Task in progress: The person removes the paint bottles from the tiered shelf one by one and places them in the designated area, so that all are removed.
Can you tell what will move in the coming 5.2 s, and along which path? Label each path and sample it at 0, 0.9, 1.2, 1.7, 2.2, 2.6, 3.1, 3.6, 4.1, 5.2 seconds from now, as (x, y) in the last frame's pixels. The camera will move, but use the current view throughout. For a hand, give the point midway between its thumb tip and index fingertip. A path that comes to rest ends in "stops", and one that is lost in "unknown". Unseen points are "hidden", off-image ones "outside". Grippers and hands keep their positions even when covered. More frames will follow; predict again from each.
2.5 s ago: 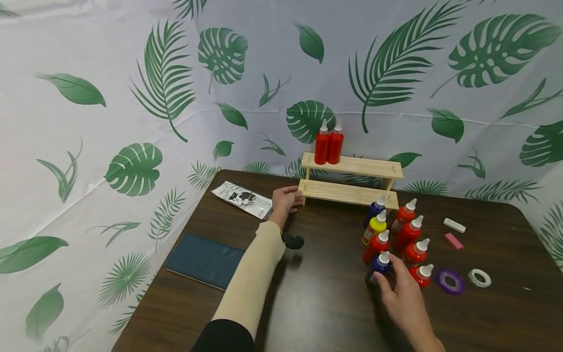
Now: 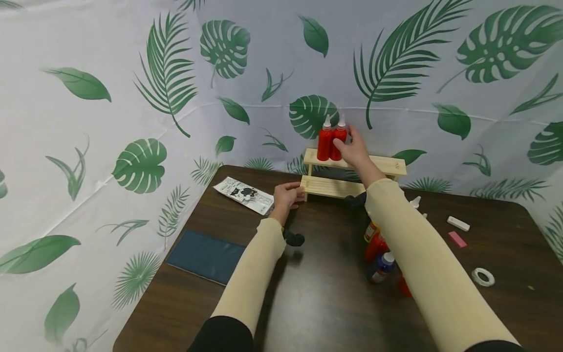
red paint bottle with white nozzle: (339, 142) (348, 153) (352, 180) (353, 212) stops
right hand: (346, 131) (351, 141) (355, 170) (355, 204) (356, 207) (358, 207) (356, 189) (340, 135) (330, 130) (329, 136)

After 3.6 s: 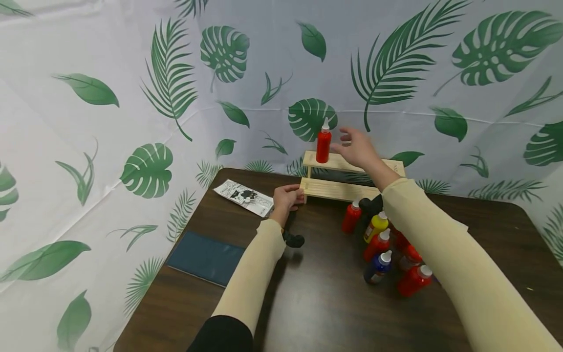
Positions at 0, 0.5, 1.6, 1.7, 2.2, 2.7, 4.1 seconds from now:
red paint bottle with white nozzle: (324, 144) (323, 144) (326, 149) (325, 149) (335, 170) (349, 219) (344, 236)
right hand: (338, 138) (328, 133) (328, 138) (327, 140) (339, 159) (350, 206) (347, 226)

